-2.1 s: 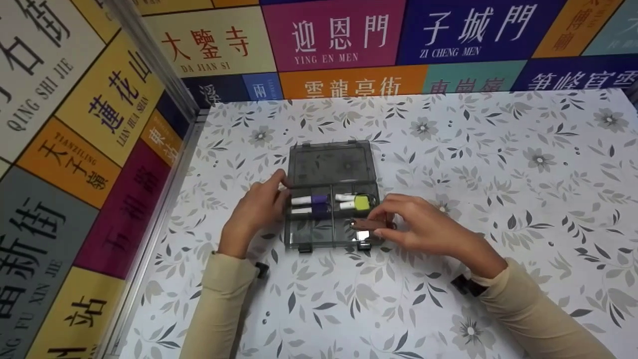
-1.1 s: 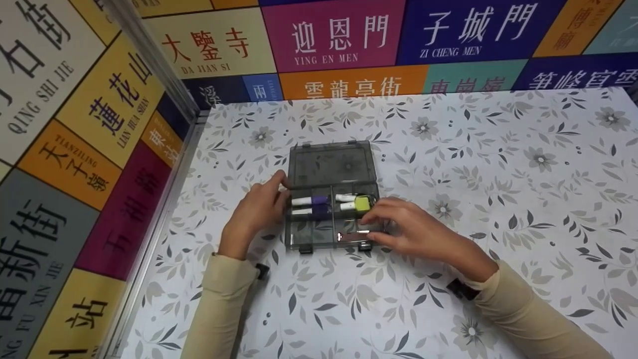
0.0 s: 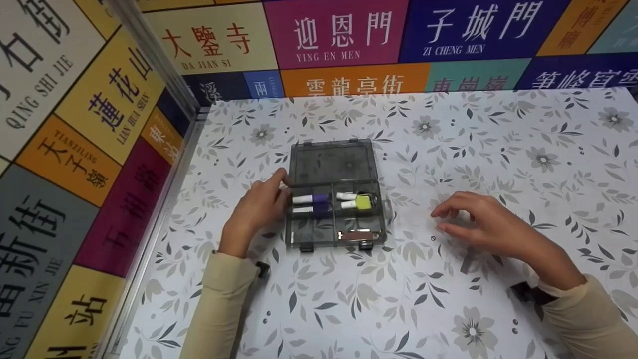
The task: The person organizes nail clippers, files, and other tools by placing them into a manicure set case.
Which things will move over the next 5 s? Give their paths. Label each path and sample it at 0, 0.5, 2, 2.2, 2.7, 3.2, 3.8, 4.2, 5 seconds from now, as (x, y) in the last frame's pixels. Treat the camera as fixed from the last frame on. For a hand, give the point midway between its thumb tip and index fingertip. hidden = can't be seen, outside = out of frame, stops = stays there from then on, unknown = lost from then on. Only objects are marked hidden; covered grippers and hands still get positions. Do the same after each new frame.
small translucent manicure tool: hidden hidden hidden (432, 249) (417, 242) (402, 237) (386, 230) (360, 233) (331, 232)
right hand: (441, 219) (452, 237) (450, 246) (446, 243) (433, 237) (419, 232) (401, 228) (374, 231) (345, 231)

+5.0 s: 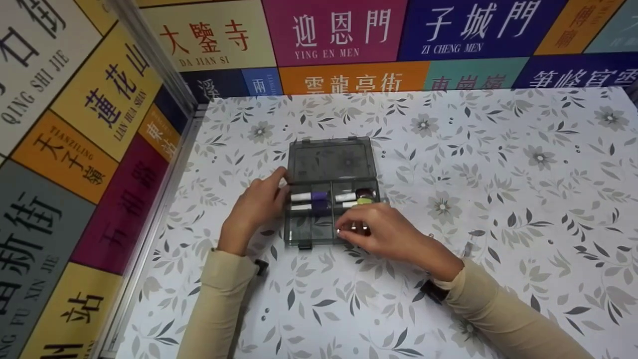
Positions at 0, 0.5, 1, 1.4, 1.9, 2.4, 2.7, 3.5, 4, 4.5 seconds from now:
right hand: (344, 228) (337, 228) (337, 228) (348, 228) (381, 225) (413, 216) (431, 220) (458, 244) stops

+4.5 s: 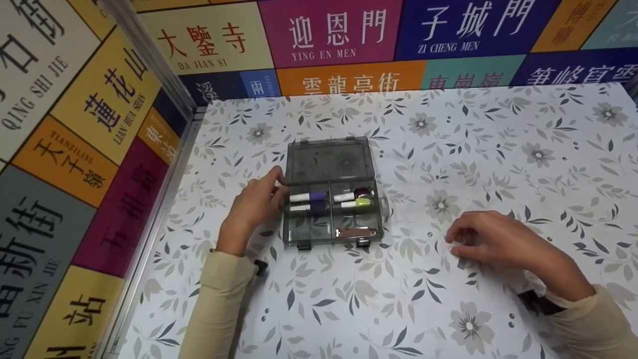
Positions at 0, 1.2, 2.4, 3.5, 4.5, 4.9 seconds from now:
thin silver manicure tool: hidden (401, 242) (360, 232) (325, 232) hidden hidden
right hand: (455, 242) (415, 240) (373, 229) (339, 229) (346, 233) (368, 232)

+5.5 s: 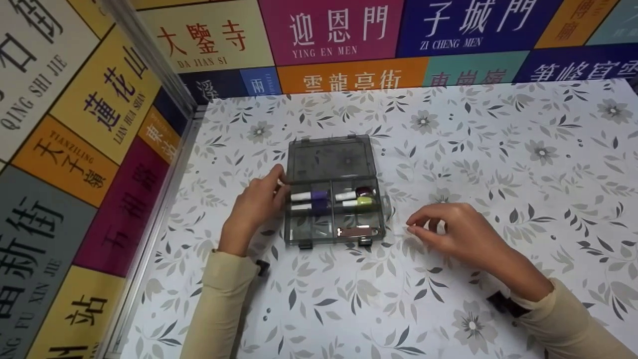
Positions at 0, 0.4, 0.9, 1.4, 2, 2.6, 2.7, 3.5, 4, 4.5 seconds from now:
flat gray metal nail file: (468, 254) (468, 254) (468, 254) (470, 256) (460, 247) (459, 247) (459, 246) (440, 231) (426, 228) (406, 226)
right hand: (415, 224) (436, 224) (457, 227) (473, 241) (470, 241) (473, 242) (473, 242) (454, 229) (441, 228) (423, 226)

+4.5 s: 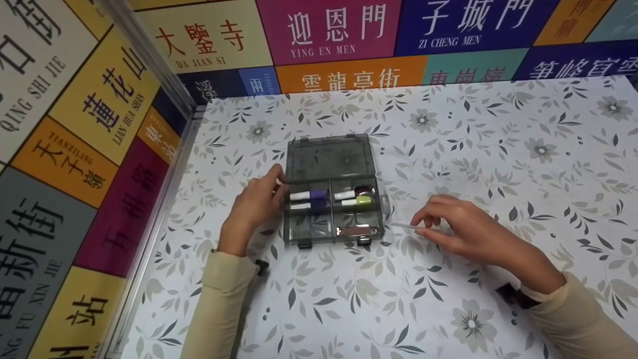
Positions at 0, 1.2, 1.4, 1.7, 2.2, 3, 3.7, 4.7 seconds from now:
flat gray metal nail file: (404, 225) (370, 226) (362, 226) (355, 231) (338, 234) (333, 228) (321, 225) (321, 225)
right hand: (422, 224) (388, 229) (383, 230) (372, 229) (356, 231) (354, 226) (342, 224) (376, 209)

